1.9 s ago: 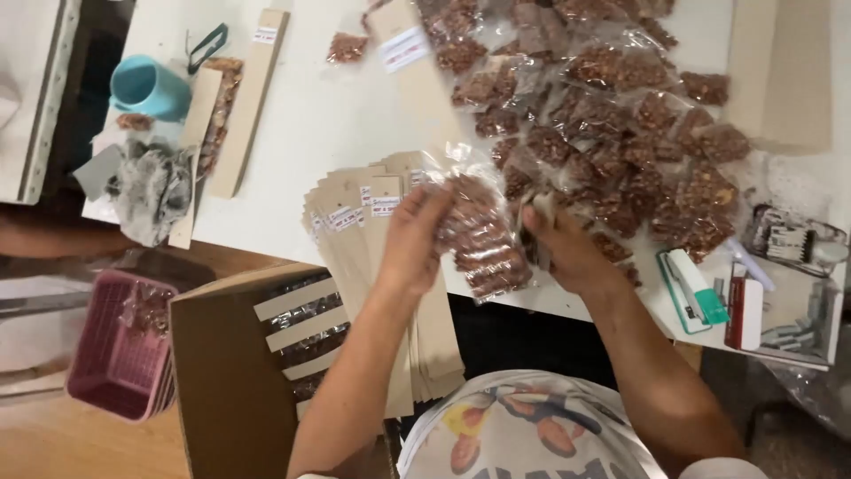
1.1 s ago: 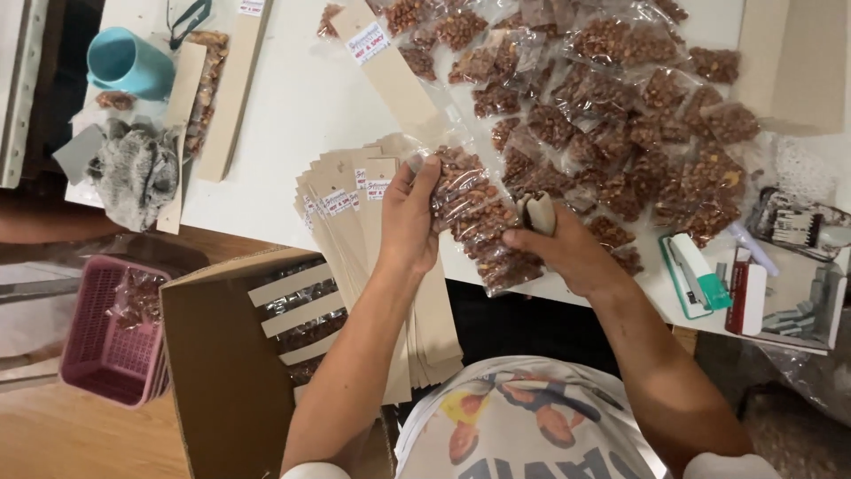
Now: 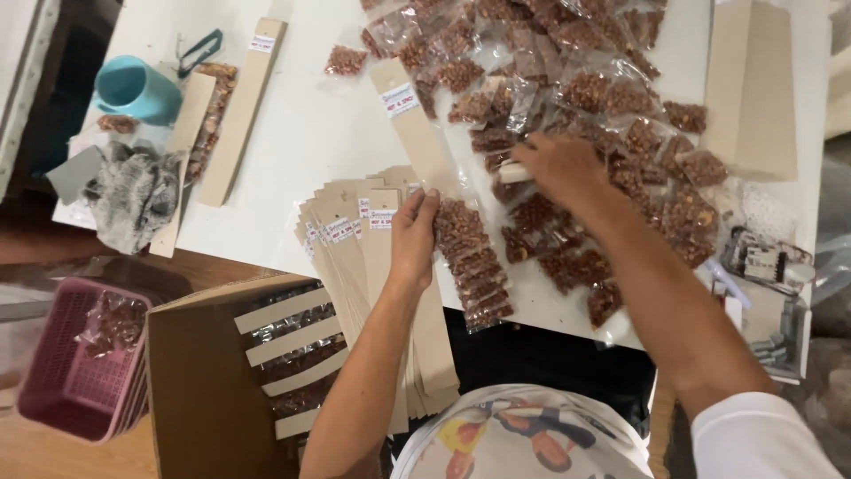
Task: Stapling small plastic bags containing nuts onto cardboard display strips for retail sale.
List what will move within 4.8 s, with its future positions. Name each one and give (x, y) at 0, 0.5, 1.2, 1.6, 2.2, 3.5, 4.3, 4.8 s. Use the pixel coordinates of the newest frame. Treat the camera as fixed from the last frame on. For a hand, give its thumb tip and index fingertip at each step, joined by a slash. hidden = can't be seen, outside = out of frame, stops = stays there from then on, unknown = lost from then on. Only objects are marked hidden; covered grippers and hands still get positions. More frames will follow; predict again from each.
beige stapler: (519, 172) (515, 155) (528, 135) (487, 158) (484, 119) (481, 128) (485, 130) (487, 114)
cardboard strip filled with nut bags: (441, 196) (438, 196) (437, 199) (450, 185) (459, 184) (474, 205) (465, 207) (480, 215)
small plastic bag of nuts: hidden hidden hidden (447, 198) (466, 199) hidden hidden hidden
left hand: (434, 190)/(426, 192) (428, 194)/(425, 189) (429, 193)/(415, 193) (412, 179)/(446, 185) (451, 185)/(453, 213) (459, 188)/(472, 202) (406, 161)/(449, 171) (474, 190)/(473, 168)
right hand: (540, 171)/(522, 159) (536, 155)/(505, 140) (529, 150)/(527, 126) (471, 167)/(480, 167) (471, 85)/(502, 79) (466, 93)/(458, 130) (462, 140)/(482, 151) (497, 68)/(468, 110)

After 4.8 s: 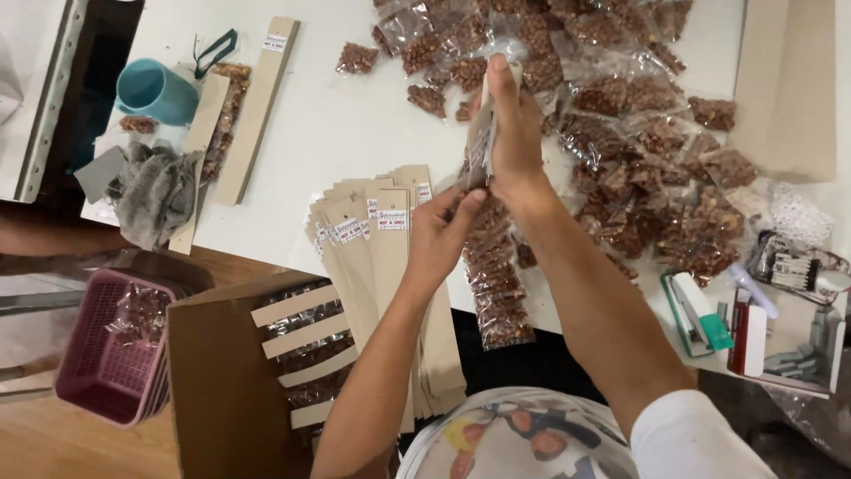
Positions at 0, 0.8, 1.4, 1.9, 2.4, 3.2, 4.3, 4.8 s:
beige stapler: (492, 117) (560, 317) (523, 270) (587, 238) (656, 185) (562, 212) (540, 217) (517, 174)
cardboard strip filled with nut bags: (485, 220) (448, 239) (430, 242) (98, 385) (304, 322) hidden hidden hidden
labelled cardboard display strip: hidden hidden (385, 320) (385, 320) (385, 320) (399, 298) (471, 116) (462, 111)
small plastic bag of nuts: hidden hidden hidden hidden hidden (536, 238) (489, 265) (472, 241)
left hand: (479, 195)/(480, 171) (396, 174)/(410, 184) (384, 195)/(401, 205) (43, 399)/(69, 380) (320, 302)/(343, 313) (404, 370)/(364, 361) (484, 232)/(497, 217) (457, 226)/(461, 204)
right hand: (502, 70)/(473, 112) (529, 350)/(519, 327) (494, 296)/(494, 274) (553, 233)/(548, 236) (610, 183)/(614, 187) (557, 220)/(547, 203) (496, 235)/(519, 198) (527, 150)/(493, 163)

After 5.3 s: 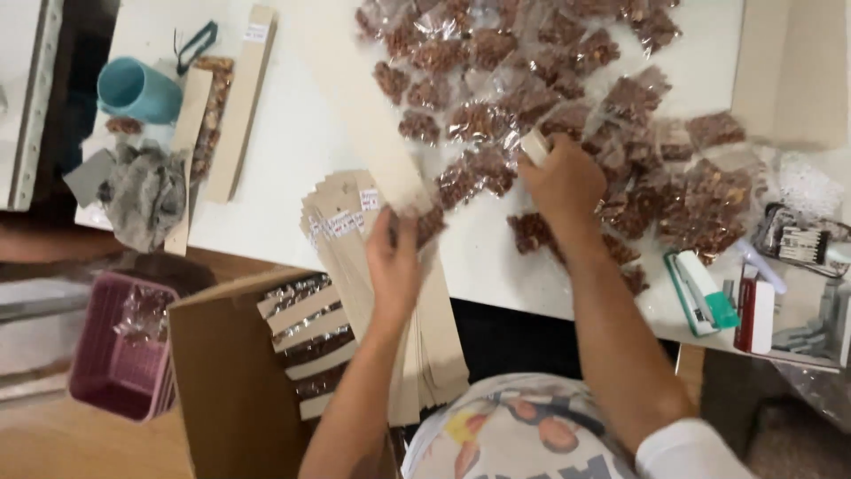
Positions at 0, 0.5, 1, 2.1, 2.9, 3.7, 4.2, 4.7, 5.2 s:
beige stapler: (536, 148) (475, 167) (440, 154) (543, 197) (483, 160) (538, 177) (479, 170) (467, 150) (521, 145)
labelled cardboard display strip: (362, 100) (400, 107) (403, 98) (372, 114) (451, 104) (404, 127) (420, 122) (443, 118) (419, 128)
small plastic bag of nuts: hidden hidden hidden (487, 237) (471, 230) (456, 230) hidden hidden hidden
left hand: (420, 214)/(419, 206) (380, 174)/(419, 184) (428, 216)/(446, 207) (412, 198)/(407, 194) (467, 226)/(473, 212) (428, 206)/(421, 198) (433, 204)/(441, 200) (459, 220)/(466, 209) (428, 192)/(433, 186)
right hand: (516, 160)/(546, 153) (450, 181)/(465, 171) (440, 103)/(428, 159) (502, 229)/(509, 215) (484, 127)/(443, 126) (552, 163)/(555, 164) (458, 182)/(477, 173) (464, 117)/(433, 138) (476, 166)/(486, 161)

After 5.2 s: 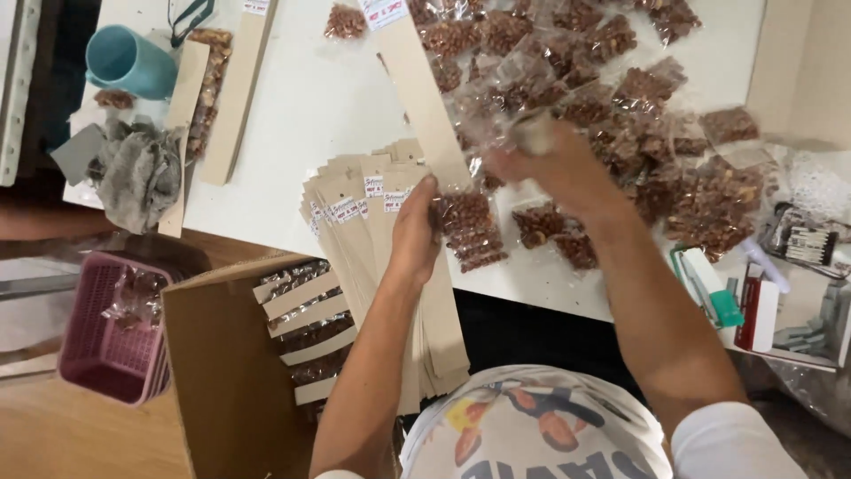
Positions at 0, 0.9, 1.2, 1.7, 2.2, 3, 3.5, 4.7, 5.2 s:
beige stapler: (532, 134) (474, 86) (542, 84) (479, 113) (497, 60) (489, 118) (484, 106) (500, 73) (534, 151)
labelled cardboard display strip: (425, 113) (401, 134) (410, 128) (424, 119) (425, 127) (442, 130) (468, 131) (456, 142) (446, 137)
small plastic bag of nuts: hidden (474, 123) (464, 161) (459, 196) (464, 197) hidden hidden hidden hidden
left hand: (432, 181)/(437, 174) (424, 188)/(408, 180) (422, 182)/(421, 172) (435, 175)/(446, 200) (440, 179)/(454, 203) (446, 167)/(463, 166) (464, 180)/(441, 214) (447, 158)/(458, 189) (440, 157)/(439, 166)
right hand: (484, 155)/(494, 150) (472, 102)/(477, 78) (494, 98)/(499, 111) (447, 120)/(454, 120) (481, 63)/(487, 37) (465, 130)/(476, 122) (483, 59)/(475, 124) (452, 44)/(450, 74) (486, 171)/(505, 161)

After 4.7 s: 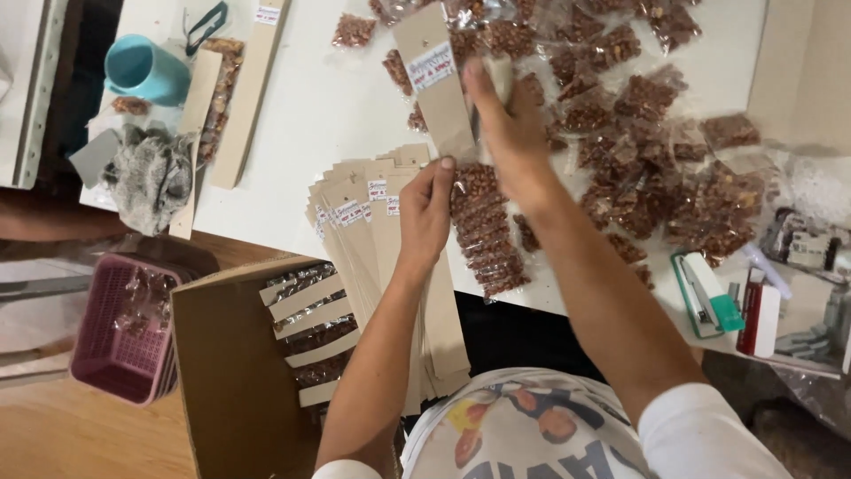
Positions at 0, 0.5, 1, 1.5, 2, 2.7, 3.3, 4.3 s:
beige stapler: (497, 82) (532, 157) (558, 261) (519, 200) (555, 102) (498, 54) (522, 67) (500, 60)
labelled cardboard display strip: (456, 149) (445, 145) (436, 179) (436, 154) (440, 167) (458, 152) (448, 177) (480, 161)
left hand: (447, 164)/(458, 194) (441, 163)/(440, 172) (414, 152)/(415, 156) (430, 156)/(423, 152) (417, 158)/(425, 156) (435, 136)/(432, 180) (415, 139)/(421, 136) (473, 161)/(476, 163)
right hand: (450, 56)/(450, 84) (484, 176)/(504, 167) (533, 284)/(534, 265) (482, 213)/(487, 215) (564, 113)/(561, 83) (466, 49)/(461, 81) (541, 79)/(540, 52) (499, 32)/(469, 83)

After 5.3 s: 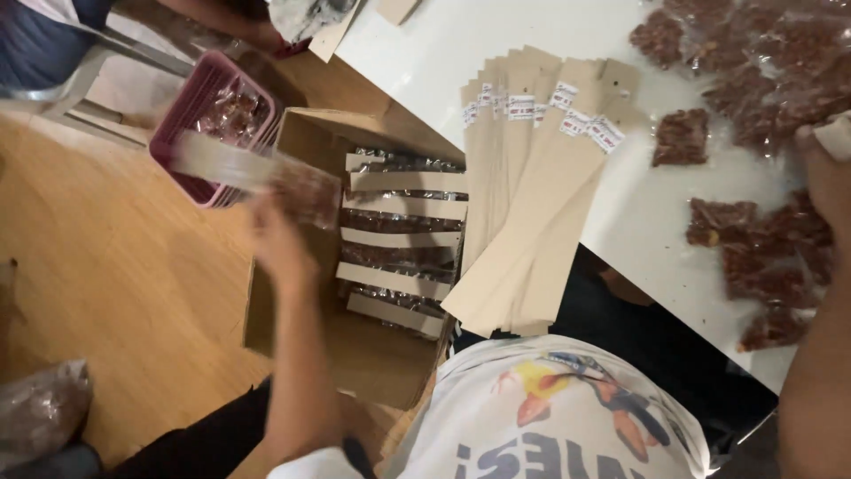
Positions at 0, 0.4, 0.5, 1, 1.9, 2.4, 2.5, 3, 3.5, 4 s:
beige stapler: (832, 137) (800, 283) (792, 321) outside (686, 322) (698, 354) (726, 329) (816, 213) outside outside
labelled cardboard display strip: (266, 176) (411, 223) (416, 236) stops
labelled cardboard display strip: (535, 220) (535, 220) (535, 220) (542, 206) (661, 48) (695, 28) (696, 33) outside (843, 36) (834, 22)
small plastic bag of nuts: hidden hidden hidden hidden (720, 272) (714, 303) (724, 286) (737, 233) (749, 226) (725, 204)
left hand: (283, 189)/(287, 188) (463, 234)/(458, 217) (504, 267)/(489, 232) (495, 287)/(482, 257) (564, 198)/(554, 210) (615, 201)/(626, 182) (630, 197)/(640, 181) (771, 194)/(782, 197) (777, 177)/(779, 185) (725, 199)/(746, 131)
right hand: (807, 123)/(822, 123) (838, 308)/(842, 299) (777, 316)/(793, 293) outside (699, 329)/(725, 288) (712, 326)/(709, 319) (734, 312)/(745, 300) (758, 216)/(785, 210) (832, 192)/outside outside/(832, 100)

